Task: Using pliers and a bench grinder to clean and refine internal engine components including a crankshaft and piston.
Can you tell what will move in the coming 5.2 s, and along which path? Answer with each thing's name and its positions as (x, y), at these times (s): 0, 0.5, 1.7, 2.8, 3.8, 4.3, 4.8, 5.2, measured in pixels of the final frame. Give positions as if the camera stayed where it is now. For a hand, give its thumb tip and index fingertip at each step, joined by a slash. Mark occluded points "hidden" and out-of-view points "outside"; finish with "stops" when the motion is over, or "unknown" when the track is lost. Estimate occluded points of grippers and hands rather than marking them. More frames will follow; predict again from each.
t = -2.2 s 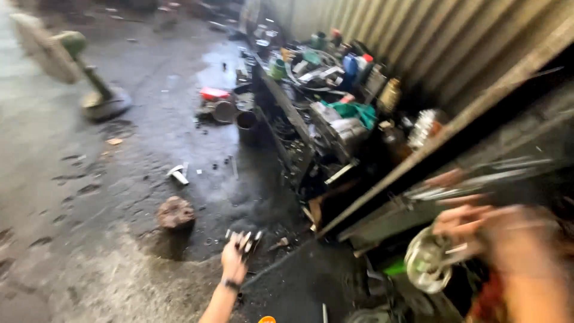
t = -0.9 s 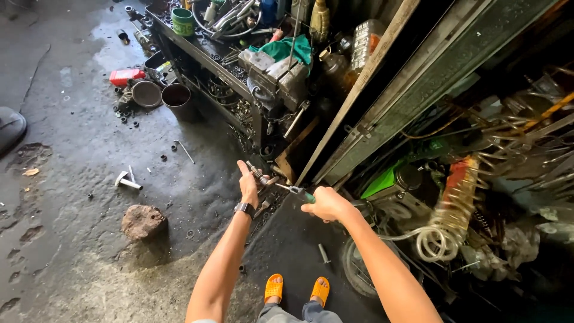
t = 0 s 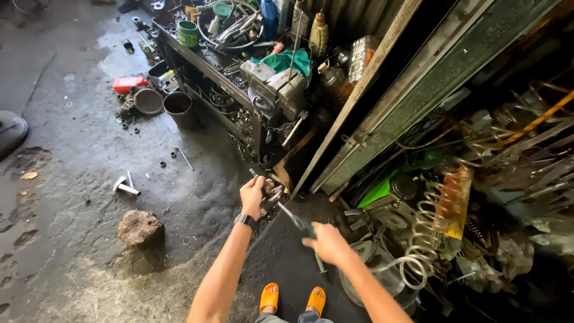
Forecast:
steel crankshaft half with stepped shaft: (269, 189) (262, 192) (254, 195) (254, 194) (248, 198) (250, 202) stops
green-handled air blow gun: (303, 226) (306, 229) (296, 217) (296, 219) (297, 228) (285, 222) stops
left hand: (260, 177)/(265, 177) (261, 189)/(261, 177) (265, 200)/(266, 190) (263, 200)/(265, 188) (237, 189)/(242, 189) (242, 189)/(245, 189) (249, 188)/(249, 190) (252, 190)/(250, 194)
right hand: (304, 244)/(315, 232) (308, 246)/(320, 248) (297, 232)/(315, 234) (298, 235)/(316, 236) (300, 244)/(318, 252) (289, 238)/(306, 242) (288, 235)/(305, 232) (290, 237)/(309, 234)

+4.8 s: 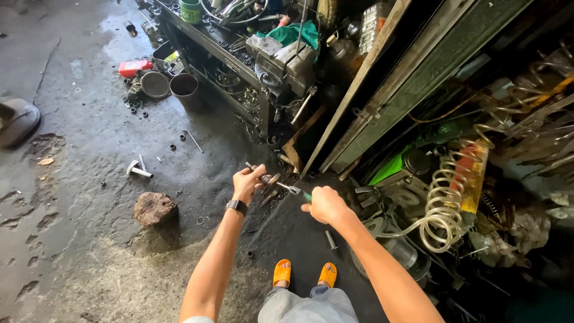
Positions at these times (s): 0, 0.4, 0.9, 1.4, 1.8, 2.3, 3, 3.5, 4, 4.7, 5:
steel crankshaft half with stepped shaft: (265, 179) (266, 179) (265, 178) (253, 170) (256, 170) (265, 169) (263, 167) (255, 167) (255, 171) stops
green-handled air blow gun: (300, 193) (303, 195) (304, 205) (306, 198) (305, 196) (308, 190) (302, 184) (302, 185) (304, 192) stops
left hand: (261, 165)/(261, 168) (264, 168)/(262, 171) (257, 168)/(259, 169) (265, 171)/(264, 160) (269, 173)/(269, 163) (276, 172)/(276, 161) (273, 169)/(272, 157) (269, 168)/(267, 155) (267, 173)/(266, 159) (269, 177)/(268, 163) (271, 177)/(270, 163)
right hand: (302, 210)/(319, 206) (304, 211)/(323, 208) (308, 224)/(326, 225) (305, 212)/(324, 218) (304, 209)/(324, 213) (311, 206)/(330, 207) (306, 199)/(324, 198) (303, 200)/(321, 199) (303, 208)/(321, 215) (306, 208)/(331, 213) (309, 206)/(327, 205)

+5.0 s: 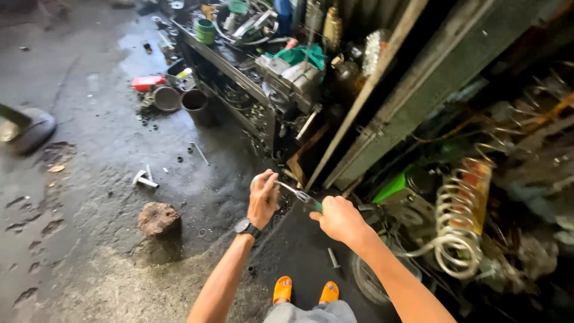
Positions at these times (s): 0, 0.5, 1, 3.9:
steel crankshaft half with stepped shaft: (264, 184) (267, 184) (274, 191) (330, 206)
left hand: (276, 187)/(275, 174) (280, 187)/(280, 173) (270, 179)/(268, 170) (322, 194)/(327, 195)
right hand: (312, 216)/(331, 215) (318, 216)/(340, 219) (315, 217)/(337, 227) (374, 202)/(387, 190)

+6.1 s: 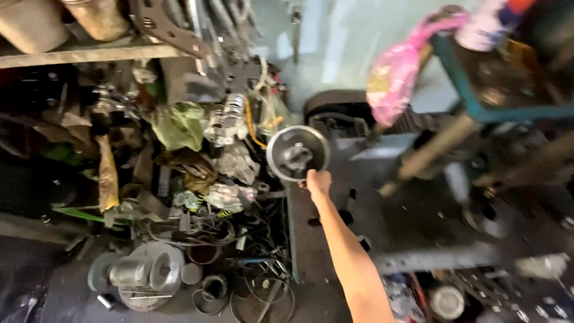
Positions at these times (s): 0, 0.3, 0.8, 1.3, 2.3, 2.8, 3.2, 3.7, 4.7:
round steel bowl: (298, 153) (286, 213) outside outside outside outside outside outside hidden
steel crankshaft half with flat counterweight: (297, 159) (285, 221) outside outside outside outside outside outside outside
right hand: (313, 169)/(307, 176) (317, 231)/(315, 235) outside outside outside outside outside outside outside

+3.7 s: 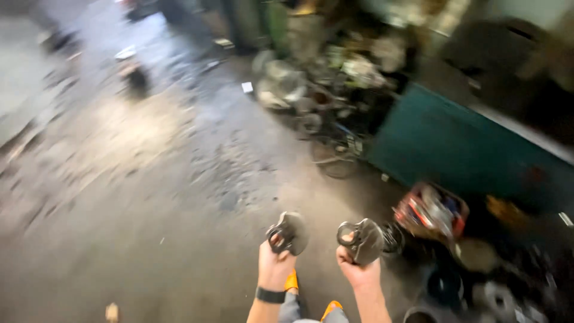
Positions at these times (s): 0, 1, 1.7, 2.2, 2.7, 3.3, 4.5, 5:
steel crankshaft half with stepped shaft: (287, 234) (331, 196) (312, 185) (304, 190) (235, 205) (150, 168) outside outside
steel crankshaft half with flat counterweight: (361, 240) (393, 193) (380, 158) (360, 161) (298, 158) (127, 126) outside outside
left hand: (276, 233)/(278, 230) (314, 192)/(319, 191) (291, 181)/(299, 177) (282, 190)/(290, 186) (228, 210)/(227, 205) (144, 173)/(141, 170) outside unknown
right hand: (368, 236)/(363, 236) (404, 205)/(396, 190) (381, 148)/(374, 151) (364, 153)/(357, 153) (300, 152)/(292, 155) (122, 114)/(122, 119) outside outside

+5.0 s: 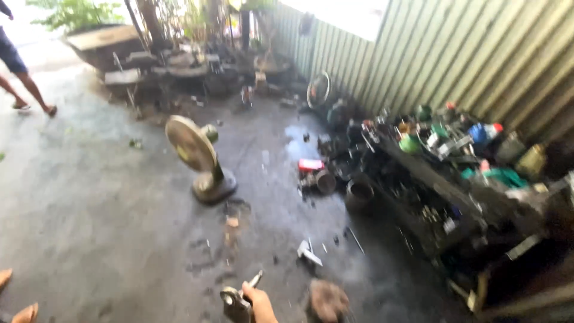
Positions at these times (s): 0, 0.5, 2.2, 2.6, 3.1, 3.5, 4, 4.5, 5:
steel crankshaft half with stepped shaft: outside (93, 235) (133, 113) (148, 110) (124, 92) (102, 89) (112, 99) (145, 84) (157, 92)
steel crankshaft half with flat counterweight: (239, 301) (160, 204) (147, 120) (174, 126) stops
right hand: (245, 283)/(239, 292) (170, 193)/(162, 195) (149, 121)/(148, 126) (174, 128)/(176, 131) (131, 70)/(134, 70) (135, 87)/(138, 85) (147, 82)/(152, 84) (143, 84)/(151, 89) (165, 100)/(160, 103)

